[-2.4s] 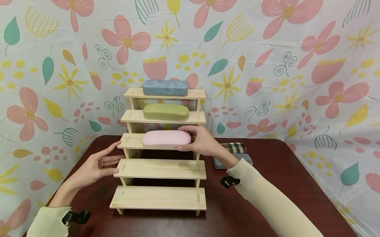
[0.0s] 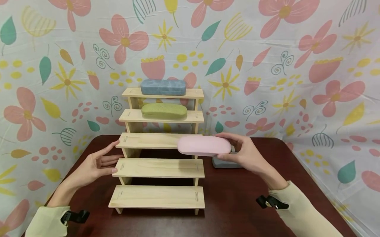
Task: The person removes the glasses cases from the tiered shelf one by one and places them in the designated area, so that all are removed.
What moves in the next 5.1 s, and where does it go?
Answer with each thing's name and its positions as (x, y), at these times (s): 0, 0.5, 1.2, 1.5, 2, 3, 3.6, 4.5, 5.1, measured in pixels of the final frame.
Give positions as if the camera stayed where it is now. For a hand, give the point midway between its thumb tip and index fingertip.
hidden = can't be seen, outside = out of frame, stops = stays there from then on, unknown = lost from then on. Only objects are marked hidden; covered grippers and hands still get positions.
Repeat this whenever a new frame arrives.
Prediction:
pink glasses case: (204, 145) (218, 148) (237, 157) (240, 161) (242, 168) (237, 174) stops
right hand: (222, 146) (238, 149) (256, 157) (259, 160) (260, 168) (253, 173) stops

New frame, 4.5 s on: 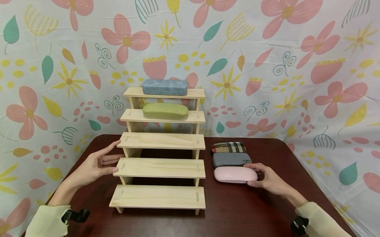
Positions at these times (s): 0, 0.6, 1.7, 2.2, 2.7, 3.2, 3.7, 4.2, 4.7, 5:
right hand: (252, 174) (251, 174) (252, 174) (252, 174) (252, 174) (252, 174) (252, 174) (254, 170) (247, 156) (242, 147)

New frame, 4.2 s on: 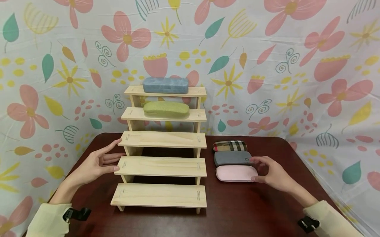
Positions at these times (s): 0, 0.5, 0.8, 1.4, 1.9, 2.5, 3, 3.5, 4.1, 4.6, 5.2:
right hand: (256, 169) (249, 155) (244, 146) (229, 133) (212, 121) (194, 112) (188, 109) stops

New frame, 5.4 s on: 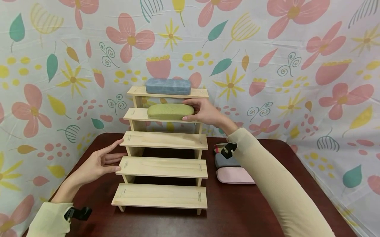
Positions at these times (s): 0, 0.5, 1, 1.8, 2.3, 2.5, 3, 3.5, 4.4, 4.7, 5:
green glasses case: (171, 112) (174, 113) (179, 115) (191, 123) (203, 131) (208, 136) (222, 148) (234, 158) (245, 178) (248, 185) (248, 191)
right hand: (188, 110) (191, 111) (197, 114) (211, 123) (223, 131) (228, 136) (243, 149) (255, 158) (266, 177) (267, 184) (267, 188)

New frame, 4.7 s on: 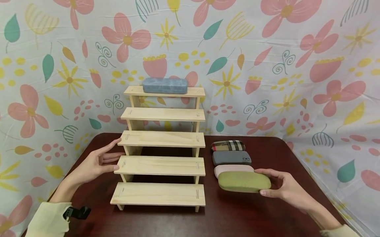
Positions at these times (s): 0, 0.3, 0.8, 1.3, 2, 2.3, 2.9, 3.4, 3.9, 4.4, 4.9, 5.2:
green glasses case: (244, 182) (245, 187) (243, 190) stops
right hand: (263, 180) (263, 185) (261, 187) stops

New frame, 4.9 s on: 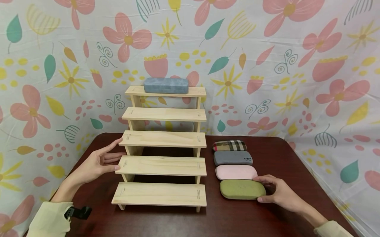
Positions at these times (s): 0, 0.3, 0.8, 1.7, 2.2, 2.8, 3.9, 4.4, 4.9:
right hand: (261, 189) (262, 189) (263, 179) (247, 153) (237, 141) (227, 127) (195, 88) (188, 83) (190, 84)

